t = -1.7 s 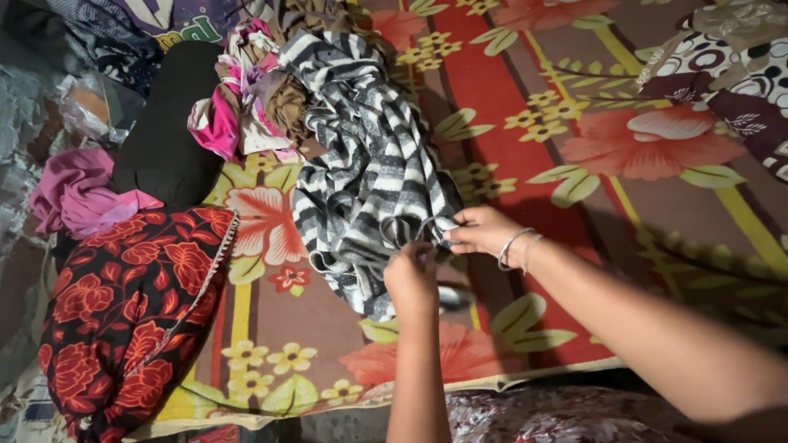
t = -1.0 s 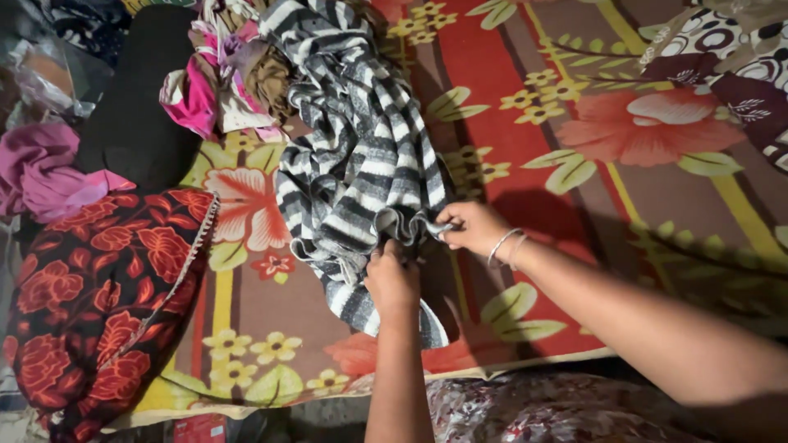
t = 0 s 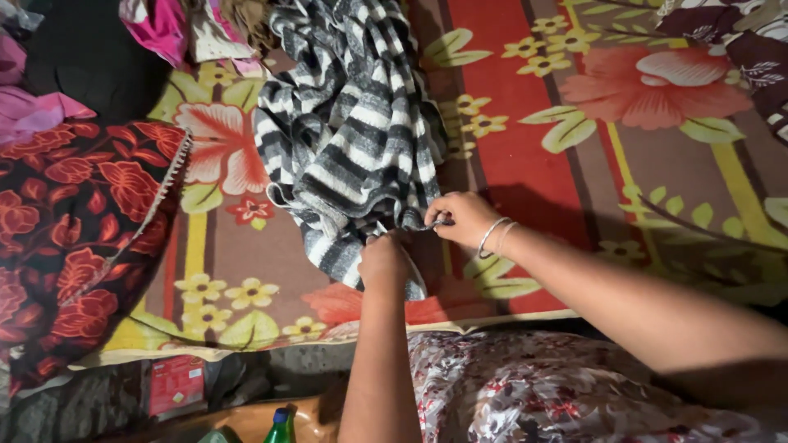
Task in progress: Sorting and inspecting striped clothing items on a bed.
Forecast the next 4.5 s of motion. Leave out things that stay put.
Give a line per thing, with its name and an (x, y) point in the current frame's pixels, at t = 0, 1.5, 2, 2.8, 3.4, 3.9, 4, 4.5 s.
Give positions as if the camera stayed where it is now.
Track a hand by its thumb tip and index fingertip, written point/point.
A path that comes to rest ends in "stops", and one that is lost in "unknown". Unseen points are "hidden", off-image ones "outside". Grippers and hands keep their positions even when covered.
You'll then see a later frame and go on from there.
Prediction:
grey and white striped cloth: (348, 135) (353, 96) (356, 95) (359, 96) (371, 97) (369, 97) (367, 97) (358, 92)
left hand: (396, 246)/(405, 235) (417, 178)/(408, 183) (424, 191)/(412, 187) (398, 184)/(413, 169) (396, 191)/(401, 179) (432, 224)/(408, 174) (402, 201)/(400, 186) (413, 184)/(413, 172)
right hand: (436, 229)/(430, 223) (436, 185)/(424, 187) (444, 193)/(435, 182) (463, 178)/(450, 172) (483, 155)/(473, 148) (480, 154)/(471, 145) (478, 153)/(470, 149) (461, 163)/(451, 147)

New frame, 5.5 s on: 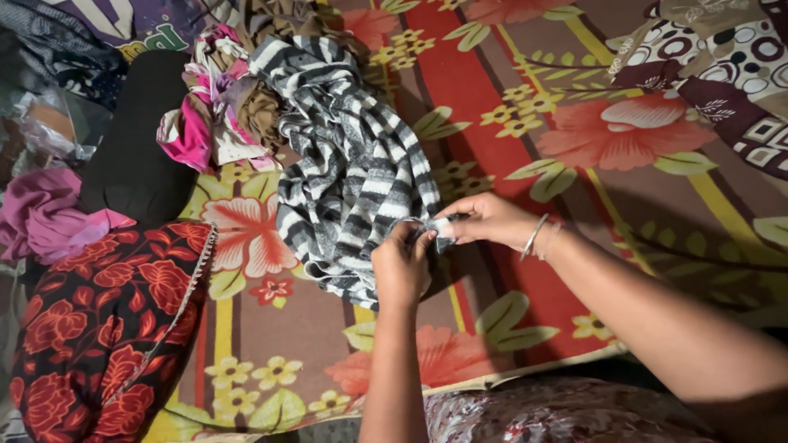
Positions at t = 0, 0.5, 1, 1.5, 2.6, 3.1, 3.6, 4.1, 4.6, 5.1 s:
grey and white striped cloth: (352, 172) (355, 169) (355, 166) (360, 168) (314, 162) (315, 93) (317, 5) (328, 17) (372, 51) (362, 175)
left hand: (434, 232)/(424, 229) (398, 269)/(397, 242) (381, 245)/(379, 232) (281, 117)/(276, 102) (226, 67)/(197, 70) outside outside outside outside (260, 62)/(252, 44)
right hand: (450, 229)/(435, 222) (464, 222)/(451, 215) (471, 200)/(459, 199) (443, 105)/(427, 95) outside outside outside outside outside outside

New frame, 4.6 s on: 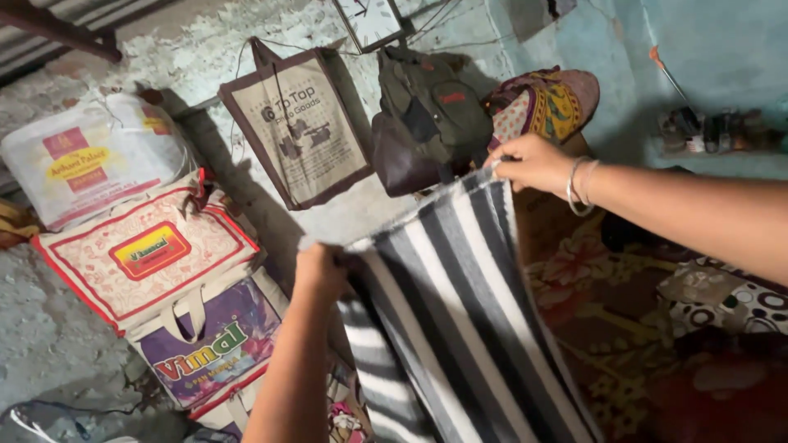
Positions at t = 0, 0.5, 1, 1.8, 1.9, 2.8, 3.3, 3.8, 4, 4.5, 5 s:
grey and white striped cloth: (449, 314) (466, 402) outside outside outside (444, 442) (443, 437) (427, 434) stops
left hand: (347, 264)/(343, 254) (385, 337)/(380, 328) outside outside outside outside outside outside outside outside outside
right hand: (494, 171)/(486, 168) (501, 256)/(494, 254) (554, 396)/(546, 392) (540, 398)/(533, 396) (554, 410)/(546, 407) (572, 421)/(563, 415) (561, 404)/(547, 398) outside/(467, 437) outside outside/(507, 441) outside

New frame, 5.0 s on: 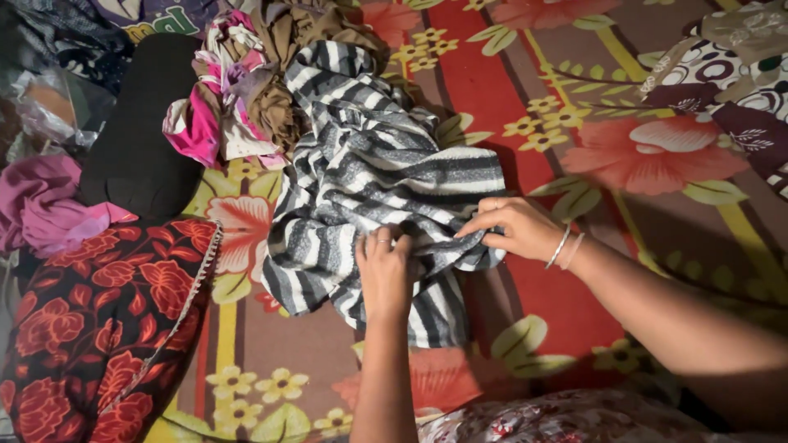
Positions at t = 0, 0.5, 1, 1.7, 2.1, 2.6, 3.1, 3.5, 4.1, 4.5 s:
grey and white striped cloth: (373, 197) (372, 193) (372, 194) (368, 194) (372, 194) (378, 197) (391, 141) (384, 114) (377, 120) (395, 217)
left hand: (414, 258)/(409, 235) (403, 256)/(393, 262) (365, 242)/(368, 226) (387, 276)/(374, 261) (364, 256)/(360, 255) (302, 171)/(286, 149) (158, 18)/outside outside outside (297, 186)/(284, 188)
right hand: (487, 241)/(460, 234) (484, 232)/(466, 219) (480, 222)/(471, 206) (471, 200)/(460, 187) (478, 200)/(472, 187) (461, 117)/(459, 99) outside outside outside (462, 99)/(456, 95)

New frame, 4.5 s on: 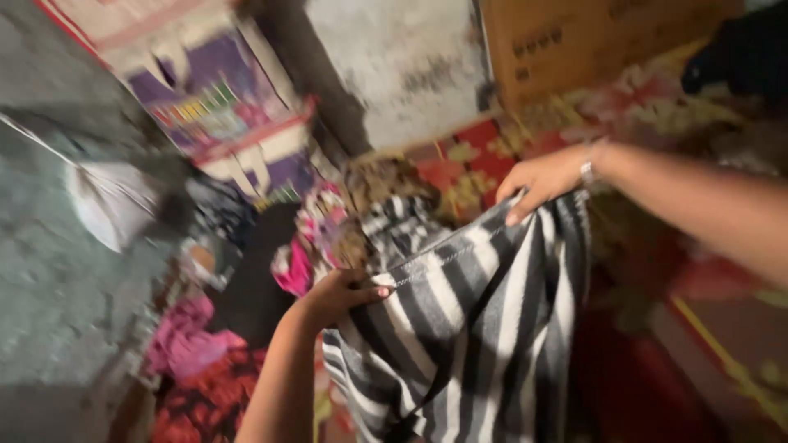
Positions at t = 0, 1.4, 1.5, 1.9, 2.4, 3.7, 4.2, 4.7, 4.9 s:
grey and white striped cloth: (462, 320) (441, 302) (441, 300) (436, 296) (435, 295) (436, 297) stops
left hand: (384, 293)/(373, 294) (427, 357)/(431, 355) (431, 351)/(434, 354) (457, 334)/(443, 339) (486, 342)/(478, 334) (454, 396)/(450, 386) (459, 394)/(454, 382) (412, 348)/(407, 338) (394, 331)/(387, 328)
right hand: (511, 226)/(507, 222) (536, 302)/(521, 294) (533, 301)/(518, 292) (526, 309)/(510, 309) (492, 350)/(482, 329) (521, 324)/(523, 312) (522, 323)/(524, 312) (519, 319)/(526, 310) (506, 293)/(514, 282)

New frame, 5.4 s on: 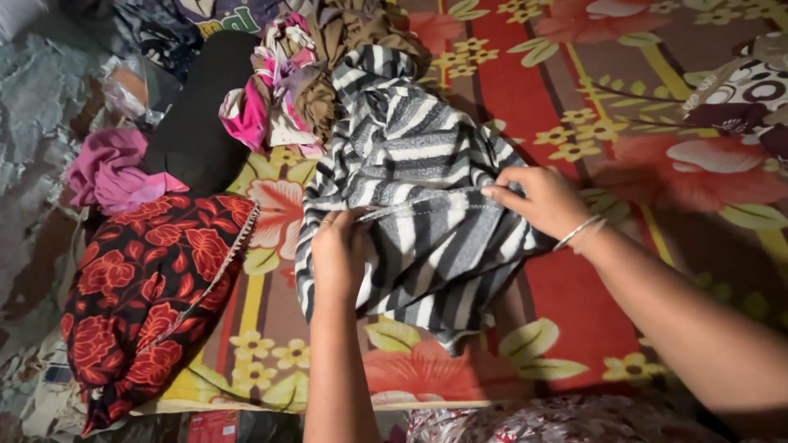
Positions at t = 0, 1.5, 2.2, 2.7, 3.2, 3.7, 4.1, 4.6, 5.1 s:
left hand: (358, 226)/(360, 212) (410, 237)/(404, 232) (428, 235)/(419, 231) (441, 239)/(434, 236) (439, 256)/(422, 250) (448, 251)/(444, 246) (441, 257)/(427, 258) (397, 268)/(389, 263) (416, 253)/(411, 249)
right hand: (487, 192)/(497, 188) (484, 238)/(504, 221) (469, 216)/(476, 210) (447, 262)/(441, 221) (460, 249)/(469, 237) (474, 269)/(444, 236) (459, 269)/(475, 254) (484, 265)/(496, 246) (488, 259)/(496, 240)

